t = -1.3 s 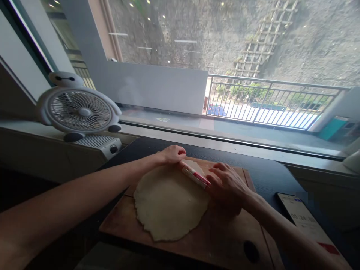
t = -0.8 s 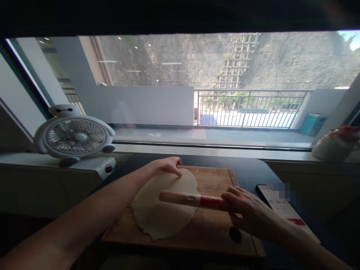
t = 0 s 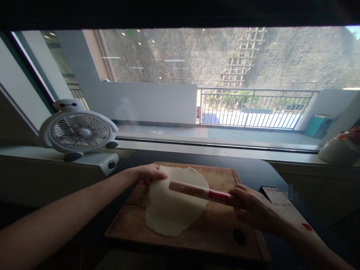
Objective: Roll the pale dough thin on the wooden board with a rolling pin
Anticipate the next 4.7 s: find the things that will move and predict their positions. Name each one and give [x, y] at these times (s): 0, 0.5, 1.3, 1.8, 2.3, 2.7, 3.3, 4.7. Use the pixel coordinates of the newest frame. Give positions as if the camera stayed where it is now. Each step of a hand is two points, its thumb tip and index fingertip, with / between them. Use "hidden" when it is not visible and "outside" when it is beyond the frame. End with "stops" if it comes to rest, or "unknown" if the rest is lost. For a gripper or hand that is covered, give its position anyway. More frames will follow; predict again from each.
wooden rolling pin with red and white label: [206, 194] [191, 180] [188, 183] [188, 184] [187, 181] [186, 173] stops
left hand: [167, 178]/[164, 178] [179, 180]/[179, 170] [174, 178]/[178, 169] [173, 177]/[177, 170] [174, 171]/[176, 165] [174, 157]/[173, 152] stops
right hand: [242, 209]/[234, 205] [191, 172]/[192, 172] [185, 180]/[187, 170] [183, 181]/[185, 175] [184, 173]/[187, 169] unknown

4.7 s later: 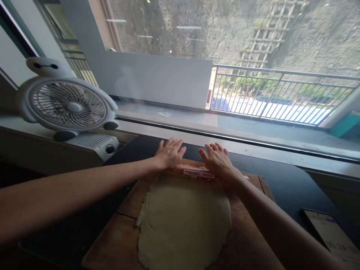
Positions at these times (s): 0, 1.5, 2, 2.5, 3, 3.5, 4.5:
wooden rolling pin with red and white label: [198, 173] [194, 206] [204, 225] [202, 212] [199, 205] [200, 198] [201, 213]
left hand: [185, 151]/[184, 144] [174, 202]/[181, 183] [192, 214]/[198, 189] [190, 202]/[194, 184] [195, 221]/[203, 187] [197, 213]/[207, 175] [187, 242]/[206, 197]
right hand: [200, 152]/[203, 149] [195, 210]/[196, 190] [217, 212]/[214, 192] [211, 194]/[212, 176] [209, 180]/[210, 169] [212, 172]/[214, 165] [216, 205]/[214, 183]

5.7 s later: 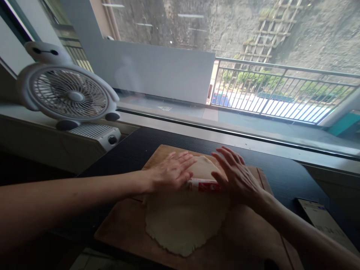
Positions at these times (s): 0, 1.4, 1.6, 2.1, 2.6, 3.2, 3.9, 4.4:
wooden rolling pin with red and white label: [201, 185] [200, 178] [202, 173] [201, 180] [195, 161] [218, 162] [230, 185] [232, 184]
pale sheet of dough: [187, 205] [187, 205] [187, 205] [187, 205] [187, 205] [182, 188] [181, 203] [186, 196]
left hand: [193, 175]/[198, 162] [182, 161]/[182, 158] [189, 165]/[189, 153] [188, 173]/[193, 160] [210, 179]/[207, 174] [224, 208]/[222, 199] [168, 186]/[155, 183] [183, 170]/[177, 162]
right hand: [214, 174]/[213, 156] [209, 174]/[207, 166] [202, 164]/[203, 155] [199, 182]/[199, 166] [203, 151]/[203, 154] [245, 180]/[240, 175] [261, 207]/[256, 201] [266, 208]/[259, 201]

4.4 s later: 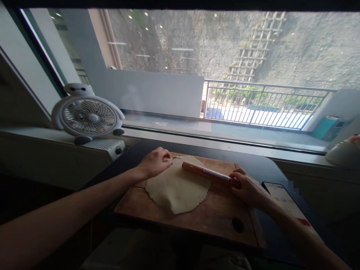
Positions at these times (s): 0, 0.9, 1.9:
wooden rolling pin with red and white label: [211, 173] [214, 172] [203, 185]
left hand: [174, 163]/[171, 160] [168, 204]/[170, 210] [195, 164]/[196, 160]
right hand: [234, 186]/[230, 182] [234, 187]/[231, 182] [212, 208]/[213, 182]

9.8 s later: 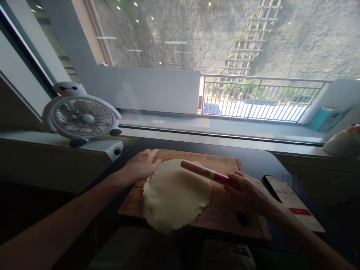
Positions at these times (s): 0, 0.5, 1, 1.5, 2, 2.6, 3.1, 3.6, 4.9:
wooden rolling pin with red and white label: [211, 175] [212, 166] [206, 165] [207, 167] [207, 172] [207, 170] [211, 167] stops
left hand: [164, 163]/[163, 153] [203, 145]/[199, 142] [198, 151]/[196, 146] [197, 160]/[196, 152] [196, 168]/[198, 160] [198, 165]/[198, 156] [198, 158]/[197, 153] stops
right hand: [227, 186]/[228, 187] [225, 177]/[226, 171] [222, 165]/[223, 165] [220, 168]/[220, 161] [220, 180]/[222, 163] [219, 176]/[221, 162] [223, 171]/[221, 160] [279, 179]/[269, 172] [299, 184]/[289, 175]

